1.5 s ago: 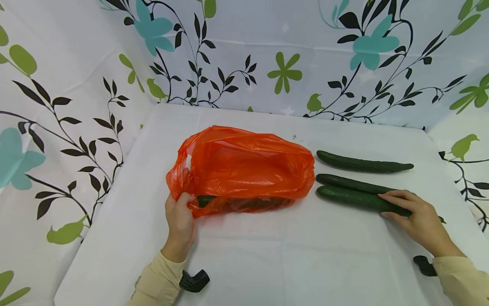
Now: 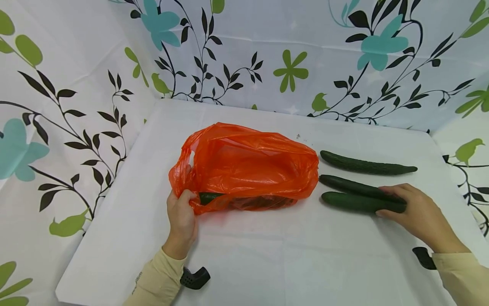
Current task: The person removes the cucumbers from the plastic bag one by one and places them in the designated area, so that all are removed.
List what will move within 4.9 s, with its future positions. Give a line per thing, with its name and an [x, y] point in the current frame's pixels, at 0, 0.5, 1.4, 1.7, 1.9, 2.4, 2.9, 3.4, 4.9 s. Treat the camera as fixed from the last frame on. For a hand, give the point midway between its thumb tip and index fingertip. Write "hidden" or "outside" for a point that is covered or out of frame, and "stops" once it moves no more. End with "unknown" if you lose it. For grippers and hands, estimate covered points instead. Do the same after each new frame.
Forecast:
straight green cucumber: [249, 201] [249, 201] [249, 201] [249, 201] [249, 201] [249, 201] [249, 201] [249, 201] [254, 188]
right hand: [373, 201] [337, 190] [269, 175] [253, 171] [248, 169] [240, 178] [239, 197] [239, 202] [259, 189]

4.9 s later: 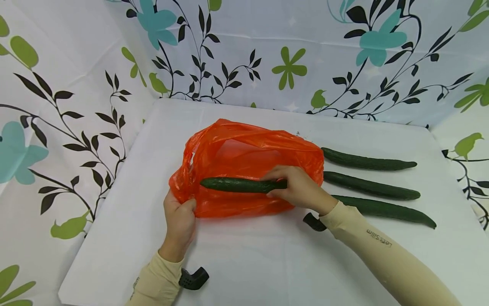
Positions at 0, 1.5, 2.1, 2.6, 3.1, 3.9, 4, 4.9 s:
straight green cucumber: [254, 186] [341, 139] [365, 164] [368, 183] [365, 207] [369, 221] stops
left hand: [190, 185] [192, 183] [190, 181] [187, 181] [185, 179] stops
right hand: [259, 188] [309, 172] [342, 179] [365, 198] [370, 214] [382, 226] stops

